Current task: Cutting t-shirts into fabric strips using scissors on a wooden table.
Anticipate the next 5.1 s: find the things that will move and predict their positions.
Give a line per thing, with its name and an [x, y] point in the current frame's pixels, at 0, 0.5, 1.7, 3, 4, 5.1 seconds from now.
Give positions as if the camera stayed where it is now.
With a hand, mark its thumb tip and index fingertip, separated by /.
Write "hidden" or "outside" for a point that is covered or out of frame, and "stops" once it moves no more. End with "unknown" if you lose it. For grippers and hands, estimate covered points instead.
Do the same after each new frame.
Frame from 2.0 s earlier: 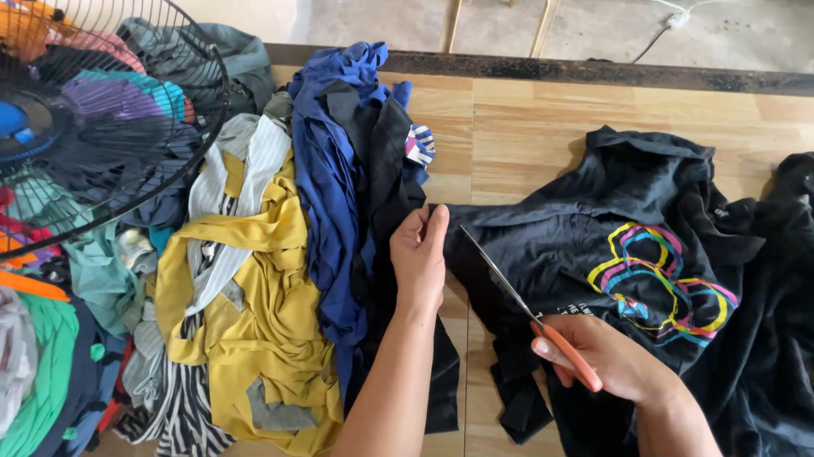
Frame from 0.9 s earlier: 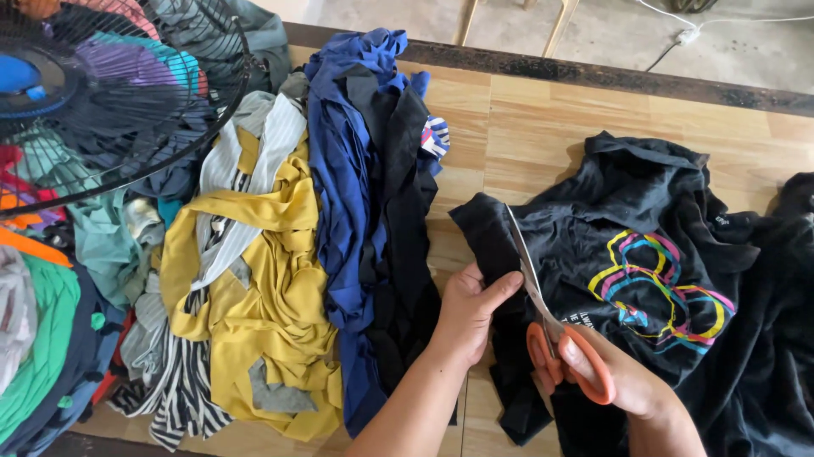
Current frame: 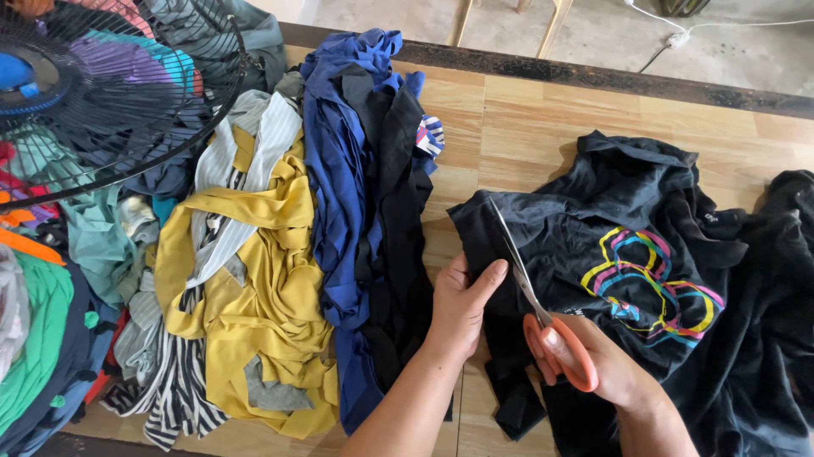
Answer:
orange-handled scissors: [538, 310] [533, 319] [533, 311] [659, 232] [728, 329] [618, 329]
black t-shirt with colorful print: [631, 284] [632, 286] [634, 289] [673, 282] [676, 289] [613, 233]
black fabric strip: [504, 317] [500, 324] [502, 338] [443, 242] stops
left hand: [501, 264]/[500, 250] [492, 254]/[494, 237] [503, 262]/[518, 251] [548, 221]/[519, 201] [542, 240]/[530, 201] [466, 356]/[472, 272]
right hand: [543, 332]/[536, 356] [545, 343]/[537, 366] [555, 340]/[527, 356] [637, 248]/[613, 262] [691, 343]/[671, 341] [608, 358]/[613, 357]

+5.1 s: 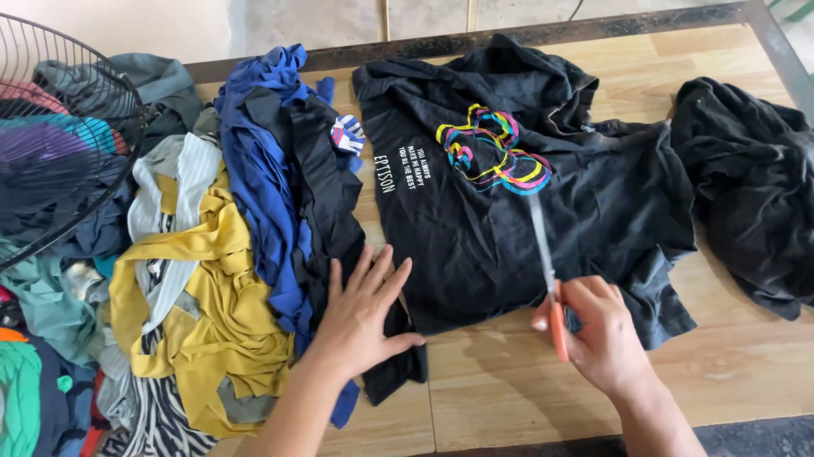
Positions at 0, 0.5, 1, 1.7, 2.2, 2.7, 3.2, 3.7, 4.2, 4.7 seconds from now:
orange-handled scissors: [551, 282] [521, 360] [522, 404] [497, 378] [504, 377] [505, 372] [500, 355] [503, 357] [491, 333] [481, 311]
left hand: [420, 340]/[407, 259] [433, 336]/[431, 332] [440, 326]/[436, 322] [441, 325]/[434, 312] [462, 312]/[464, 309] [464, 316]/[470, 313] [466, 321]/[472, 318] [457, 316]/[469, 302] [465, 326]/[478, 320] [475, 336]/[489, 327]
right hand: [545, 311]/[552, 309] [524, 382]/[529, 413] [525, 427]/outside [496, 391]/[514, 439] [511, 395]/[510, 435] [509, 390]/[506, 418] [501, 374]/[509, 408] [510, 368]/[509, 408] [494, 346]/[503, 386] [485, 324]/[503, 366]

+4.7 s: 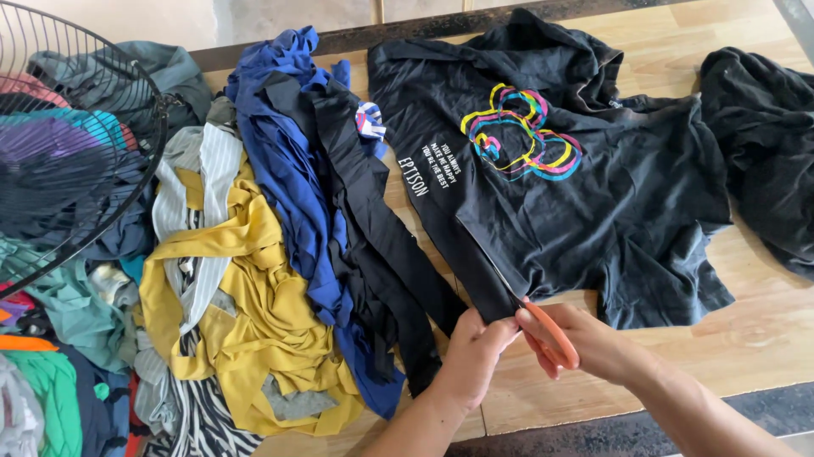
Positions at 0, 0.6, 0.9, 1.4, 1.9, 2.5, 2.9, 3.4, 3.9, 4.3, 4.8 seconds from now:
orange-handled scissors: [514, 298] [512, 291] [504, 283] [501, 281] [492, 255] [483, 244] [476, 227] [516, 252] [658, 128] [729, 204] [557, 225]
black t-shirt with colorful print: [552, 173] [546, 171] [549, 172] [549, 174] [551, 171] [547, 174] [546, 172] [548, 171] [551, 187] [600, 216] [593, 213]
left hand: [513, 324]/[525, 313] [494, 319]/[500, 287] [497, 317]/[505, 299] [499, 317]/[504, 308] [506, 320]/[510, 315] [508, 325]/[510, 320] [511, 328]/[508, 326] [516, 328]/[512, 323] [445, 191]/[432, 157] [498, 174]/[472, 137] [479, 262]/[467, 236]
right hand: [520, 311]/[541, 352] [527, 301]/[535, 342] [512, 295]/[535, 339] [505, 292]/[531, 333] [493, 264]/[517, 307] [488, 256]/[512, 299] [481, 234]/[502, 279] [524, 254]/[539, 299] [644, 159]/[618, 170] [690, 232]/[681, 202] [561, 250]/[551, 275]

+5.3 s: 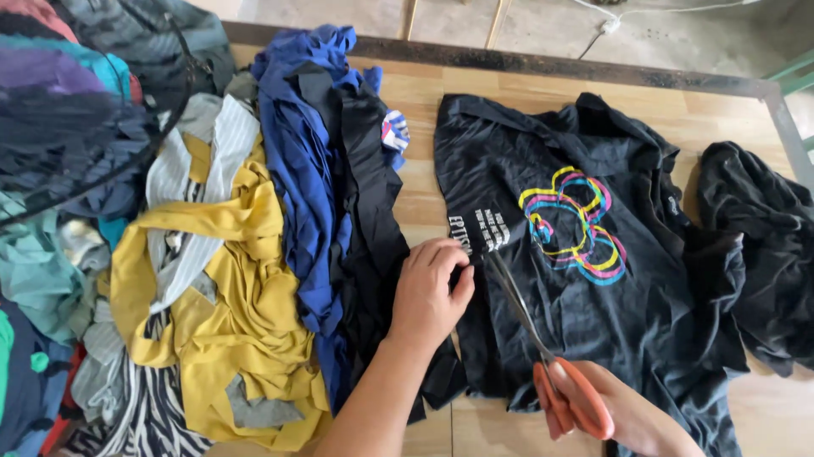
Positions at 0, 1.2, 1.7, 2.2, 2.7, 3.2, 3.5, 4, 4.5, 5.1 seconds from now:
orange-handled scissors: [543, 352] [500, 288] stops
right hand: [554, 355]/[556, 407] [514, 288]/[500, 329] stops

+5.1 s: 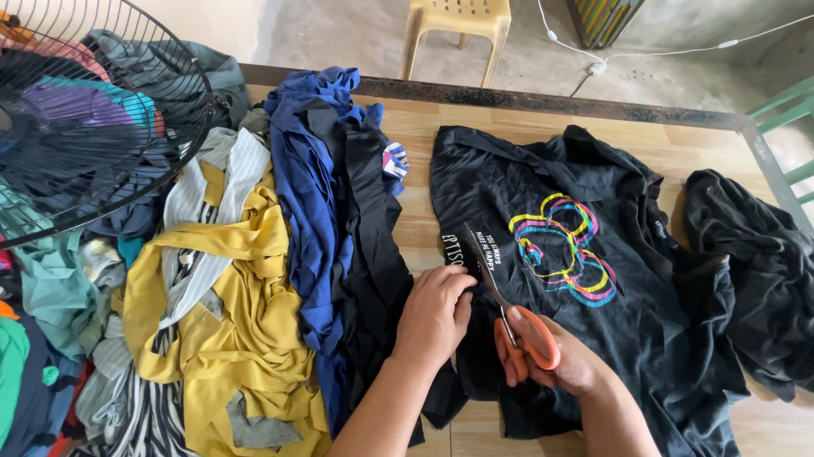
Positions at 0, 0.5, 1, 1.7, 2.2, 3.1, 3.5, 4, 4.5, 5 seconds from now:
orange-handled scissors: [501, 303] [502, 303] [502, 302] [503, 302] [503, 303] [503, 302] [504, 303] [497, 301] [492, 291] [487, 278]
right hand: [515, 306]/[503, 349] [516, 306]/[504, 347] [516, 307]/[503, 347] [516, 306]/[504, 348] [515, 307]/[505, 350] [516, 306]/[504, 348] [519, 306]/[502, 347] [506, 307]/[493, 350] [502, 294]/[491, 340] [494, 288]/[490, 333]

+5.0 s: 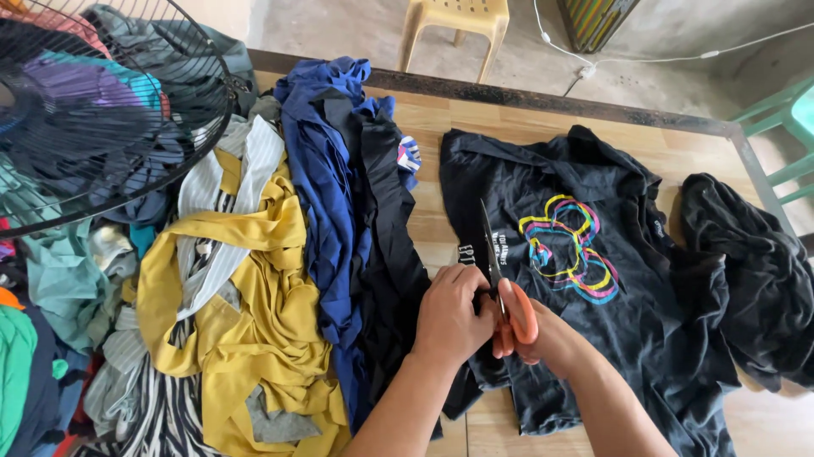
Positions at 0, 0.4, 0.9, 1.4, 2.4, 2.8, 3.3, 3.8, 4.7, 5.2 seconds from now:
orange-handled scissors: [497, 277] [493, 269] [489, 253] [484, 239] [637, 284] [629, 273] [603, 273] [588, 266] [552, 284] [535, 371]
black t-shirt with colorful print: [585, 286] [582, 288] [583, 290] [584, 290] [599, 309] [616, 336] [609, 322] [602, 324] [611, 332] [589, 331]
left hand: [485, 297]/[482, 292] [483, 299]/[477, 295] [486, 302]/[480, 297] [489, 305]/[483, 300] [500, 297]/[494, 291] [470, 264]/[477, 252] [520, 204]/[507, 203] [471, 241]/[451, 232] [502, 307]/[459, 232] [459, 350]/[457, 338]
right hand: [505, 287]/[499, 331] [503, 271]/[497, 323] [498, 254]/[490, 300] [493, 238]/[490, 286] [630, 303]/[607, 301] [614, 300]/[589, 313] [586, 300]/[562, 298] [569, 292]/[552, 286] [549, 310]/[540, 312] [547, 377]/[552, 417]

